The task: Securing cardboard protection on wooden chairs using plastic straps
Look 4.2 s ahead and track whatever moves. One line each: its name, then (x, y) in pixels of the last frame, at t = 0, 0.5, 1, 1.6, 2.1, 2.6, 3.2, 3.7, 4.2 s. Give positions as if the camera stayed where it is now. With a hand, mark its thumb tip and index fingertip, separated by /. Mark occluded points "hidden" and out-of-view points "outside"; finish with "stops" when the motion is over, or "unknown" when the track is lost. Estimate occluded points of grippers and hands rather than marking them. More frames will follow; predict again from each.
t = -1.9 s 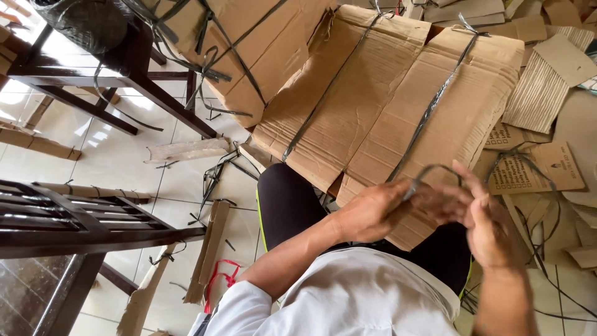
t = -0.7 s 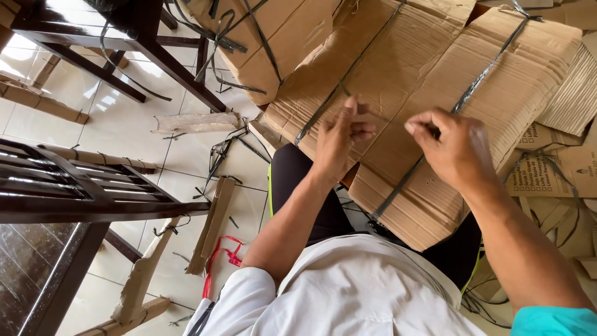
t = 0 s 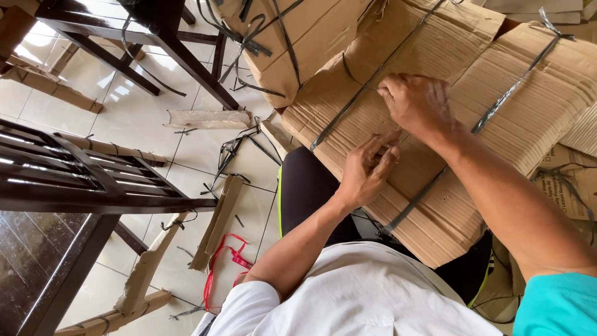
black plastic strap: (399, 135) (381, 67) (390, 74) (387, 70) (374, 75) (388, 76) (389, 83) (405, 131) (418, 106)
left hand: (395, 149)/(398, 131) (392, 150)/(398, 132) (371, 116)/(364, 92) (336, 79)/(325, 49) (354, 81)/(359, 60) (354, 82)/(355, 52) (363, 80)/(353, 52) (362, 81)/(359, 57) (381, 86)/(379, 54)
right hand: (382, 91)/(387, 91) (379, 61)/(379, 67) (391, 70)/(394, 75) (385, 66)/(387, 68) (362, 64)/(368, 54) (385, 81)/(382, 79) (385, 88)/(383, 77) (372, 89)/(377, 59) (424, 121)/(422, 103)

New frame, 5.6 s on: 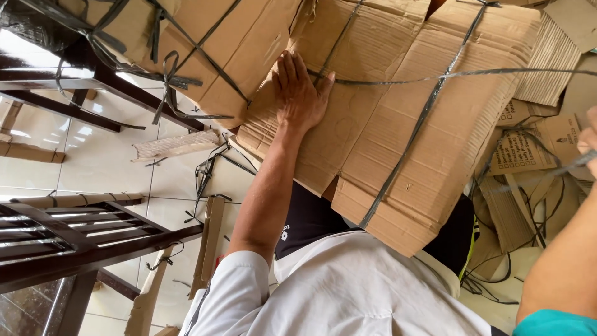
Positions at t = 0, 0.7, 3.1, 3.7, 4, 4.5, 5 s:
black plastic strap: (466, 74) (406, 74) (404, 82) (414, 80) (411, 75) (398, 90) (387, 114)
cardboard-wrapped wooden chair: (336, 79) (336, 79) (395, 44) (383, 49) (387, 57) (359, 75) (359, 75)
left hand: (330, 73)/(294, 52) (459, 169)/(450, 178) (253, 150)/(259, 150) (271, 117)/(283, 124) (238, 182)/(243, 189) (254, 195)/(267, 204) (336, 221)/(350, 228)

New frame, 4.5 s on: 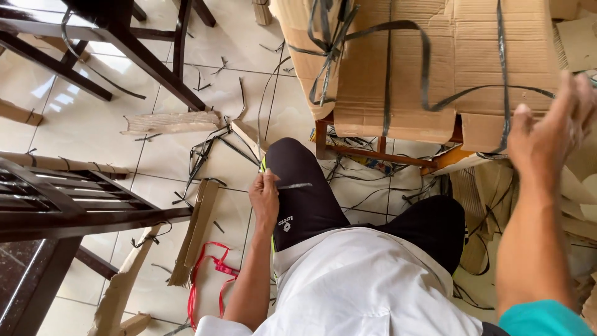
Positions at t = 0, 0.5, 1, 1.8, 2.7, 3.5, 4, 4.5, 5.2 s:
black plastic strap: (426, 84) (418, 102) (408, 76) (369, 82) outside hidden hidden hidden hidden
left hand: (268, 170)/(279, 182) (357, 200)/(368, 209) (382, 183)/(392, 200) (385, 150)/(403, 159) outside unknown
right hand: (525, 105)/(570, 72) (505, 127)/(499, 139) (490, 117)/(463, 102) (445, 177)/(422, 180) outside unknown

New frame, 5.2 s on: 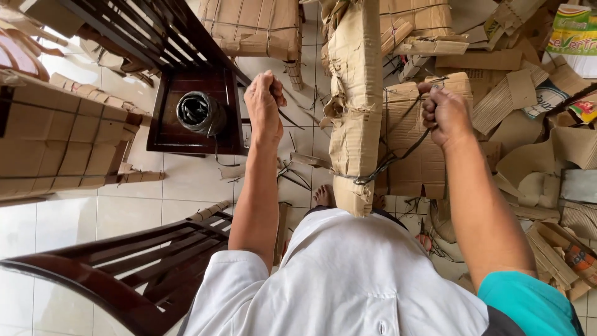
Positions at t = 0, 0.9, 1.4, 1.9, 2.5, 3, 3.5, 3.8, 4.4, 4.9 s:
black plastic strap: (403, 117) (410, 99) (416, 93) (410, 74) (407, 85) (390, 62) (398, 54) (413, 58) (437, 60) (440, 42)
left hand: (270, 74)/(278, 87) (323, 32)/(328, 48) (278, 3)/(290, 8) (372, 11)/(381, 11) (428, 1)/(409, 22) (390, 111)/(359, 69) (368, 103)/(356, 89) (400, 73)/(397, 48) (419, 41)/(415, 47) (440, 49)/(421, 66)
right hand: (437, 91)/(424, 86) (448, 60)/(437, 59) (452, 58)/(442, 50) (443, 28)/(433, 39) (430, 27)/(420, 28) (413, 8)/(405, 30) outside/(441, 7) (434, 13)/(441, 24) (461, 25)/(464, 47) outside

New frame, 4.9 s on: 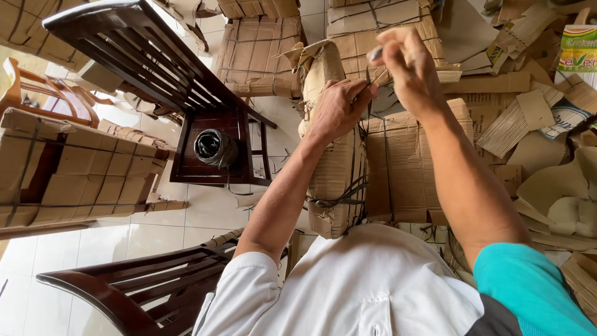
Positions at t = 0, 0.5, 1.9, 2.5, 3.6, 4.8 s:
black plastic strap: (375, 82) (369, 79) (365, 100) (358, 94) (331, 103) (329, 96)
left hand: (376, 88)/(369, 101) (366, 80)/(359, 102) (370, 111)/(365, 82) (344, 85)/(351, 91) (290, 75)/(299, 95) (320, 100)/(313, 102)
right hand: (388, 46)/(379, 44) (393, 107)/(420, 83) (369, 94)/(366, 104) (367, 92)/(370, 97) (368, 50)/(368, 74) (338, 84)/(352, 99)

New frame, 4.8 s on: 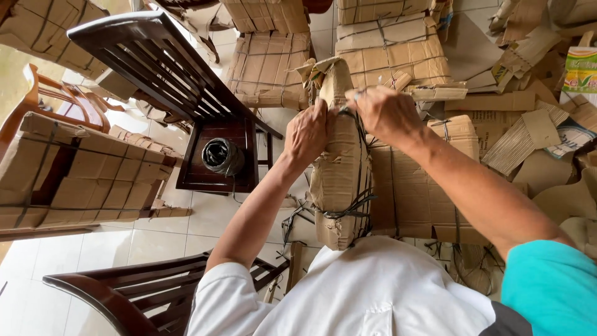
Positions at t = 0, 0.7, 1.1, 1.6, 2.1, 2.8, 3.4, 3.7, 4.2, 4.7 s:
black plastic strap: (341, 110) (339, 110) (335, 112) (339, 113) (345, 112) (354, 106) (354, 110) (367, 101) (362, 94) (341, 105)
left hand: (332, 114)/(325, 115) (307, 90)/(321, 103) (304, 80)/(312, 100) (309, 78)/(318, 98) (338, 70)/(336, 71) (345, 113)/(347, 98) (341, 104)/(341, 106) (343, 109)/(351, 103) (347, 100)/(348, 107) (337, 110)/(332, 96)
right hand: (351, 99)/(363, 114) (357, 104)/(359, 119) (347, 85)/(349, 106) (366, 93)/(365, 119) (352, 87)/(354, 106) (357, 86)/(358, 100) (379, 90)/(377, 109) (391, 78)/(391, 94) (386, 80)/(387, 68) (346, 102)/(347, 100)

